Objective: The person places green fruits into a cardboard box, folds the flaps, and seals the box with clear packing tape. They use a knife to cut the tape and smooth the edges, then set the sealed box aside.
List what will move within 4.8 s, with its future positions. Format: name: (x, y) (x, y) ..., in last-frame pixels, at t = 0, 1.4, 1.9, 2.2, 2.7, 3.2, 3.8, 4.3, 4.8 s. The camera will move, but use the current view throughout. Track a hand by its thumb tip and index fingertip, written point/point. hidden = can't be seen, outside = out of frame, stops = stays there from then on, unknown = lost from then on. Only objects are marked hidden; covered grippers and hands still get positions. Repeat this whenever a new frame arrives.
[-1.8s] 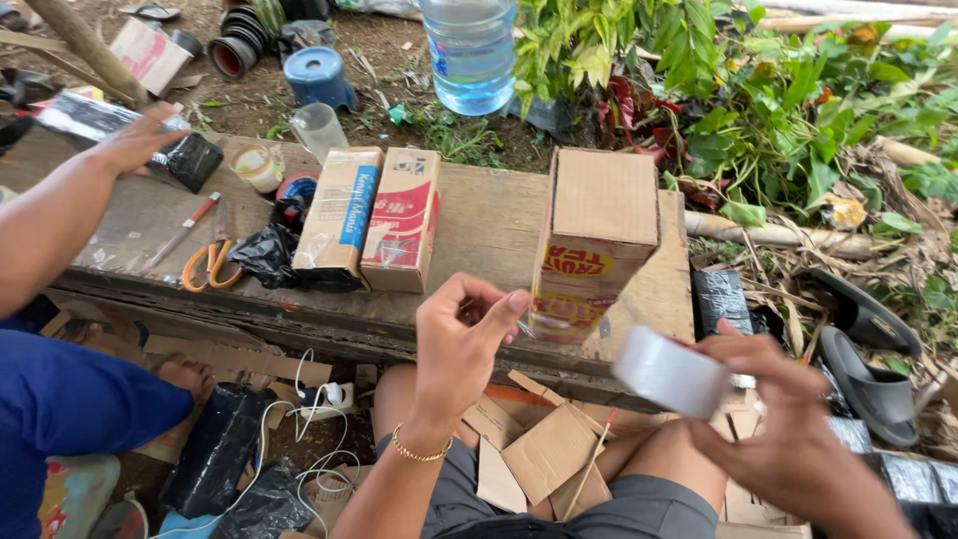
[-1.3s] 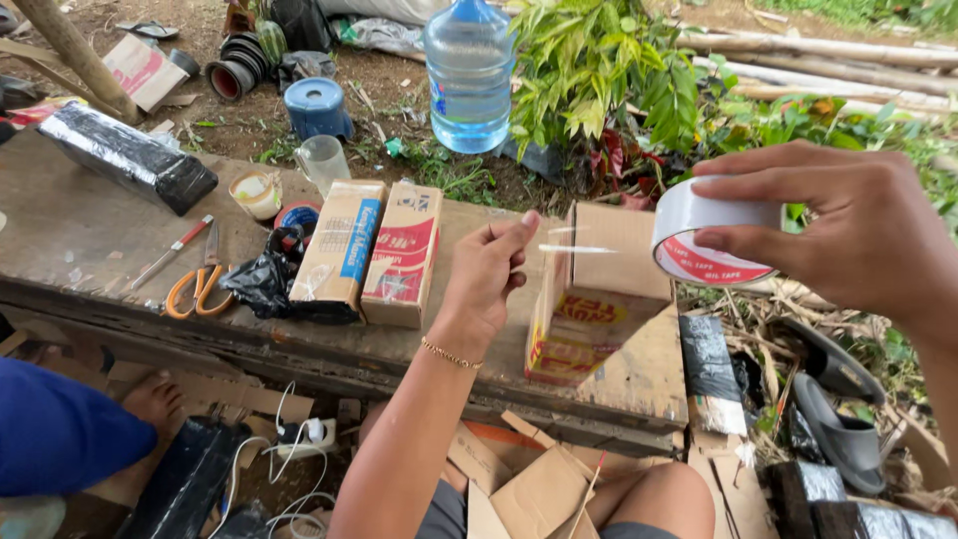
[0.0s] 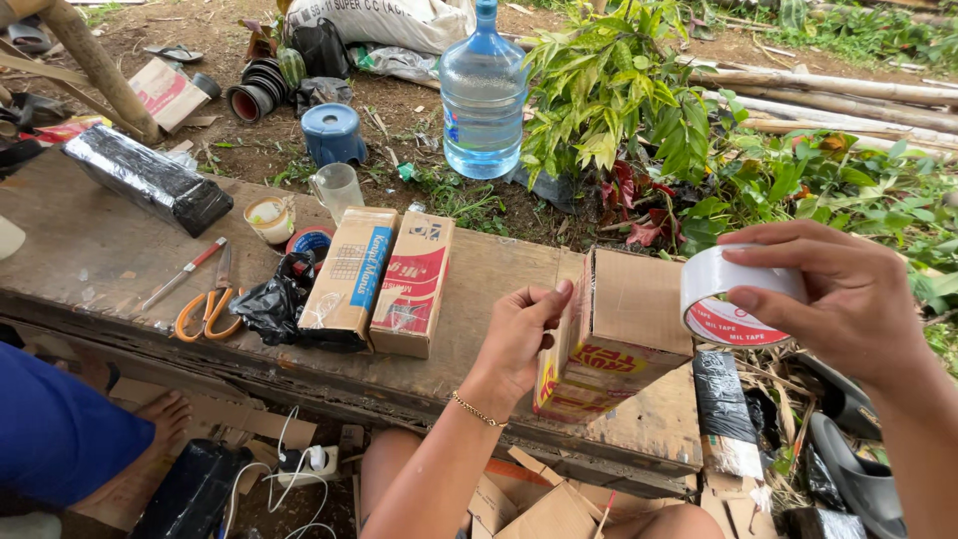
tall Fruit Tea cardboard box: (614, 329) (642, 375) (651, 353) (660, 327) (674, 326) (673, 322) (660, 304) (661, 312) (659, 314)
roll of clear packing tape: (741, 296) (751, 303) (748, 309) (778, 315) (758, 344) (720, 351) (678, 381) (656, 428) (658, 435)
left hand: (564, 283)/(556, 306) (722, 392)/(709, 181) (705, 381)/(706, 219) (702, 377)/(699, 262) (708, 379)/(697, 262) (711, 394)/(696, 265) (652, 348)/(706, 272) (645, 360)/(689, 326) (659, 354)/(692, 333)
right hand: (737, 297)/(733, 262) (749, 307)/(740, 269) (746, 257)/(736, 284) (736, 263)/(750, 287) (749, 296)/(745, 320) (729, 308)/(743, 330) (713, 356)/(709, 374) (694, 425)/(658, 406) (691, 431)/(653, 407)

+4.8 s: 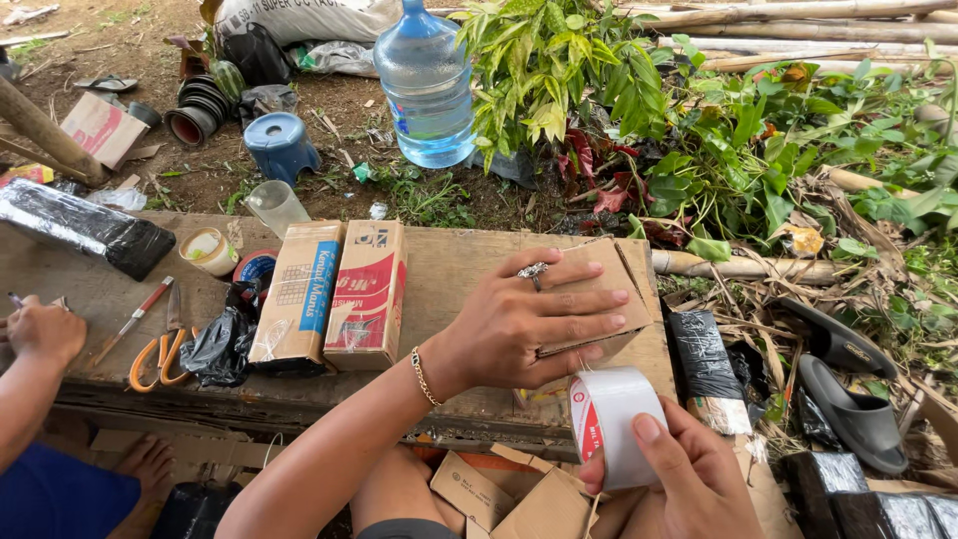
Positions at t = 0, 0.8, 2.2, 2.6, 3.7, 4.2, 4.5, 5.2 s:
tall Fruit Tea cardboard box: (591, 307) (582, 301) (585, 308) (581, 306) (576, 275) (577, 276) (566, 285) (566, 285)
roll of clear packing tape: (617, 425) (598, 414) (585, 403) (581, 402) (595, 413) (595, 413) (595, 413) (575, 409)
thin metal knife blade: hidden hidden hidden hidden hidden hidden (646, 354) (696, 323)
left hand: (594, 351)/(624, 324) (559, 358)/(603, 287) (568, 356)/(597, 238) (686, 277)/(597, 252) (705, 344)/(655, 253) (698, 346)/(642, 251) (566, 360)/(552, 340) (575, 386)/(580, 352)
right hand: (646, 419)/(608, 397) (629, 416)/(595, 401) (599, 394)/(572, 387) (599, 397)/(589, 411) (658, 414)/(645, 396) (621, 372)/(665, 343) (645, 374)/(654, 363) (715, 341)/(704, 318)

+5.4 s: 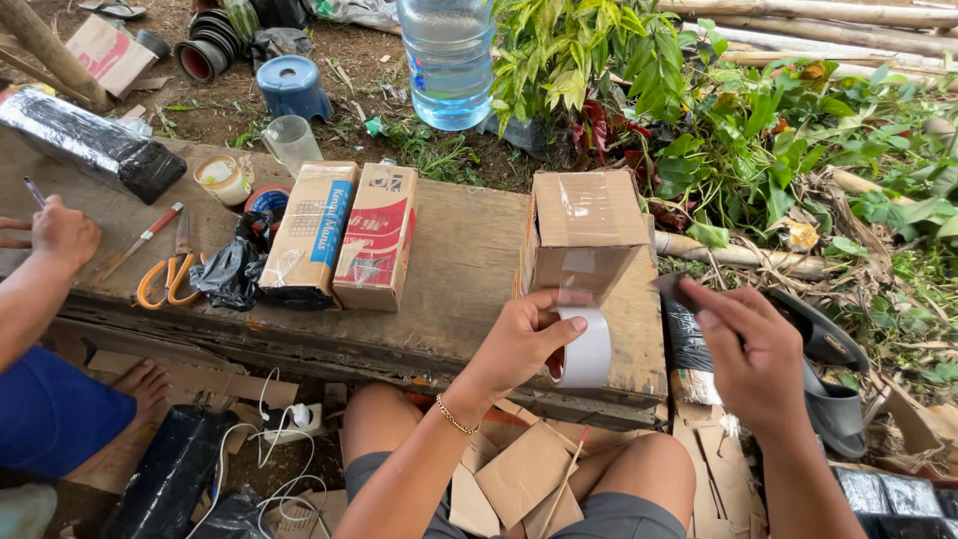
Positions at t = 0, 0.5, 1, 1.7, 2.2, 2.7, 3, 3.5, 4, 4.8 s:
tall Fruit Tea cardboard box: (581, 235) (581, 235) (581, 235) (581, 235) (582, 242) (587, 251) (578, 261) stops
roll of clear packing tape: (578, 347) (580, 346) (574, 349) (577, 347) (534, 371) (532, 416) (522, 415) (534, 406) (549, 400) (567, 420)
thin metal knife blade: (684, 296) (596, 284) (648, 294) (624, 344) stops
left hand: (582, 325)/(591, 306) (583, 326)/(592, 304) (577, 325)/(590, 309) (581, 326)/(594, 307) (551, 348)/(575, 341) (545, 395)/(564, 382) (522, 387)/(531, 366) (523, 380)/(531, 356) (517, 373)/(522, 355) (502, 406)/(526, 384)
right hand: (707, 314)/(696, 282) (646, 311)/(617, 292) (679, 319)/(676, 305) (604, 260)/(642, 182) (560, 284)/(617, 196) (564, 279)/(627, 203) (581, 275)/(620, 205) (668, 310)/(709, 228) (561, 455)/(572, 388) (585, 480)/(570, 398)

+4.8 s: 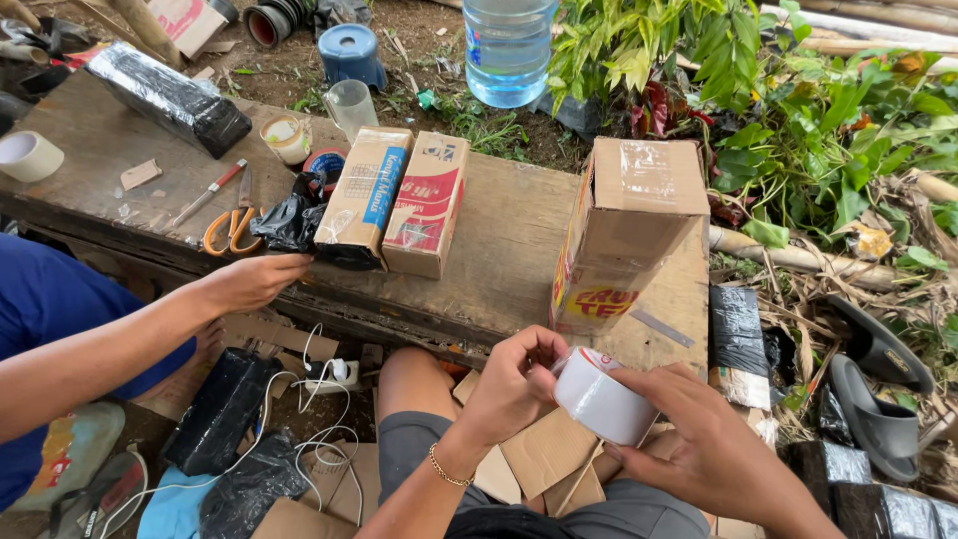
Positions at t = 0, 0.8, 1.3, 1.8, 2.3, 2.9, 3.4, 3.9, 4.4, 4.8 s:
roll of clear packing tape: (605, 397) (618, 404) (675, 378) (773, 187) (747, 164) (739, 161) (740, 161) (739, 175) stops
left hand: (542, 375)/(565, 359) (552, 361)/(566, 366) (535, 331)/(552, 334) (576, 182)/(592, 186) (574, 178)/(566, 155) (575, 177)/(557, 158) (586, 190)/(569, 171) (602, 208)/(582, 189) (595, 219)/(575, 207) (561, 172)/(563, 107)
right hand: (619, 456)/(611, 375) (638, 458)/(619, 379) (675, 418)/(683, 325) (771, 206)/(768, 140) (730, 172)/(729, 116) (725, 169)/(723, 114) (735, 160)/(731, 115) (763, 156)/(732, 134) stops

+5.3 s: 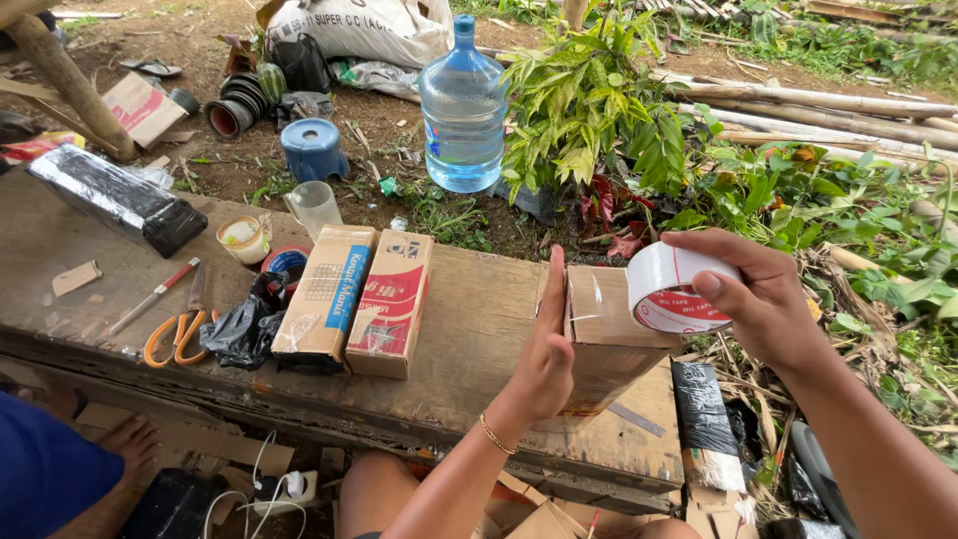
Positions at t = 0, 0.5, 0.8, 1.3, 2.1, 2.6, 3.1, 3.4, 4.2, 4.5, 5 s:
tall Fruit Tea cardboard box: (614, 332) (597, 355) (606, 352) (618, 342) (611, 342) (601, 342) (636, 355) (630, 355) (631, 346) (629, 344) (629, 335)
roll of clear packing tape: (681, 287) (691, 292) (692, 299) (750, 321) (708, 350) (671, 399) (651, 441) (658, 451) (641, 451) (640, 450) (635, 426)
left hand: (560, 343)/(553, 253) (650, 379)/(602, 203) (646, 382)/(630, 220) (623, 381)/(615, 250) (618, 381)/(619, 256) (573, 345)/(655, 317) (585, 401)/(690, 352) (587, 395)/(691, 353) (617, 393)/(673, 364) (630, 388)/(669, 370) (605, 391)/(676, 368)
right hand: (700, 279)/(673, 244) (712, 285)/(688, 227) (699, 261)/(700, 288) (714, 285)/(718, 312) (699, 312)/(706, 323) (702, 366)/(679, 369) (665, 431)/(629, 413) (668, 455)/(640, 425) (650, 489)/(646, 451) (650, 469)/(632, 459) (646, 461)/(633, 459)

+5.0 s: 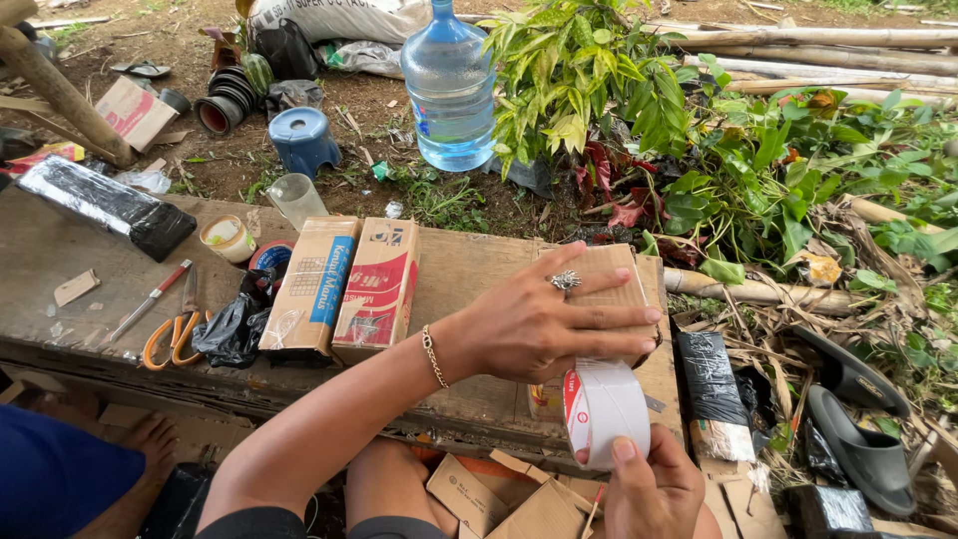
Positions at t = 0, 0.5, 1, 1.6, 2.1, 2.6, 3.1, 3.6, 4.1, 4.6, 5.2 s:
tall Fruit Tea cardboard box: (599, 317) (586, 329) (611, 345) (598, 313) (596, 317) (600, 315) (600, 315) (600, 315) (600, 315) (600, 315) (614, 311)
roll of clear packing tape: (605, 413) (593, 408) (602, 429) (581, 433) (584, 447) (584, 447) (581, 444) (579, 436) (571, 434) (572, 435) (526, 503)
thin metal knife blade: (637, 408) (637, 408) (637, 408) (637, 408) (637, 408) (648, 390) (665, 402) (602, 376) (642, 403) (634, 426) hidden
left hand: (578, 376)/(647, 349) (598, 278)/(613, 257) (683, 324)/(634, 290) (679, 379)/(621, 307) (678, 399)/(631, 304) (545, 370)/(522, 326) (575, 401)/(575, 381) (581, 379)/(587, 390) (576, 383)/(591, 384) (573, 381)/(587, 381) (544, 462)/(560, 467)
right hand: (628, 443)/(617, 441) (606, 426)/(598, 425) (585, 436)/(586, 426) (569, 425)/(579, 450) (656, 405)/(652, 391) (666, 400)/(678, 394) (725, 424)/(714, 414) (661, 408)/(630, 388) (665, 418)/(661, 404) (668, 344)/(675, 311) (535, 342)/(569, 309)

